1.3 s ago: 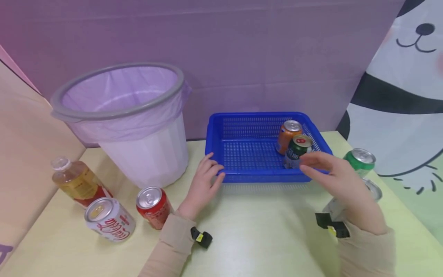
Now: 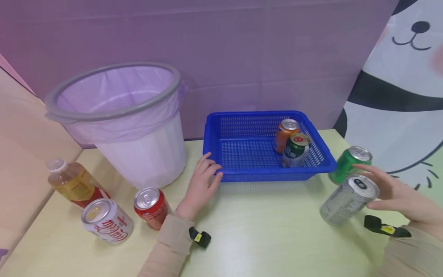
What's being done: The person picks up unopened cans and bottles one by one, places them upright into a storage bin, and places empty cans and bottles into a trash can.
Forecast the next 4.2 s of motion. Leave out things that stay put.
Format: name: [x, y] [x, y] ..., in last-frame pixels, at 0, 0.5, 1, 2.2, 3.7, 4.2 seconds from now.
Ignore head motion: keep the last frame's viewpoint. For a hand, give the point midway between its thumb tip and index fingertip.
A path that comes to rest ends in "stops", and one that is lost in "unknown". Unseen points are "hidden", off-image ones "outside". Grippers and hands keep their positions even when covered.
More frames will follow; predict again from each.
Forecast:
tall silver can: [348, 200] [346, 201] hidden [339, 185] [295, 151] [279, 117]
right hand: [359, 183] [347, 195] unknown

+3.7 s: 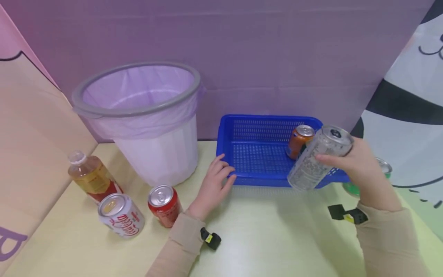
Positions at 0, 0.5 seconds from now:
tall silver can: [319, 158] [303, 123]
right hand: [319, 148] [304, 111]

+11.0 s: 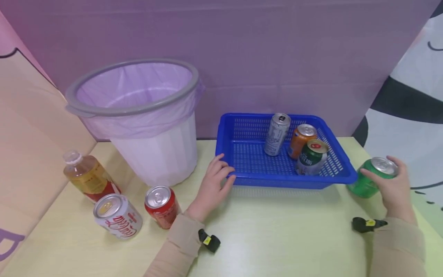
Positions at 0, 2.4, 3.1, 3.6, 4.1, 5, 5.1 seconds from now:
bright green soda can: [372, 177] [383, 161] [346, 160] [327, 159] [307, 154] [288, 128] hidden
right hand: [376, 162] [381, 150] [345, 151] [329, 149] [305, 143] [285, 117] unknown

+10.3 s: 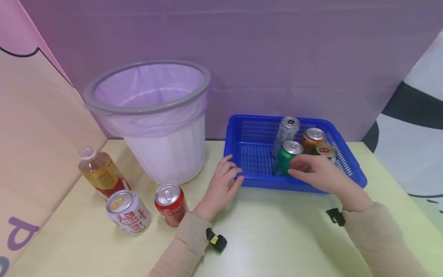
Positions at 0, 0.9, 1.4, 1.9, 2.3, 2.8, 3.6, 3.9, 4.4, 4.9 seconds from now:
left hand: [243, 175] [243, 174] [243, 174] [243, 174] [243, 175] [243, 174] [224, 174] [184, 174] [175, 184] [176, 186]
right hand: [289, 169] [290, 175] [290, 175] stops

